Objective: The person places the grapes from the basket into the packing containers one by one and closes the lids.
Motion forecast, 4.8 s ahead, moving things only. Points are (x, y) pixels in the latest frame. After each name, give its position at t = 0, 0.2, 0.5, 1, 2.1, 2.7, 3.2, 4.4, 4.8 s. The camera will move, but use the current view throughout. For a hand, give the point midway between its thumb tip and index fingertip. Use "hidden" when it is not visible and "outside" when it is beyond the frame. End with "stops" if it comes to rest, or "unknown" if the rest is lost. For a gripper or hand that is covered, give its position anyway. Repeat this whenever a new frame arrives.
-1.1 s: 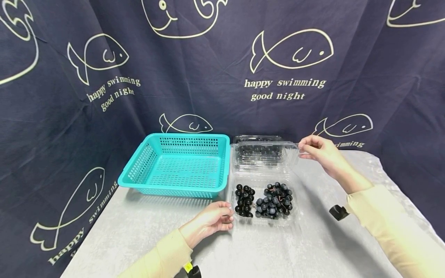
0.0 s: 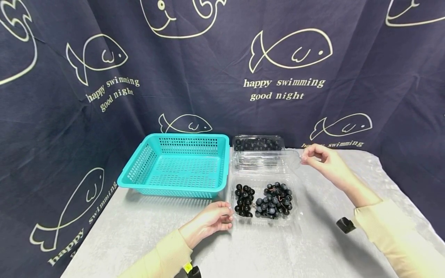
left hand: (237, 212) (237, 211) (237, 211) (237, 211) (237, 210) (237, 208) (233, 202) (237, 208) (237, 208)
right hand: (308, 158) (308, 160) (310, 164) (311, 172) (307, 188) (307, 197) (306, 205) (305, 215) (305, 219)

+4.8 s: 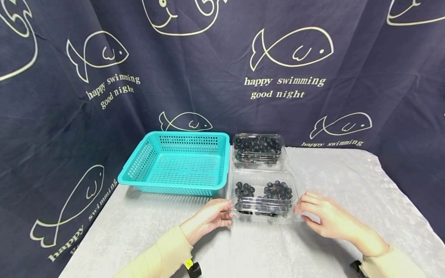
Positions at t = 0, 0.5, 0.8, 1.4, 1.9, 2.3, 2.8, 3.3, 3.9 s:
right hand: (305, 217) (305, 213) (308, 202) (310, 198) (305, 208) (303, 214) (303, 218) (303, 216) (302, 213)

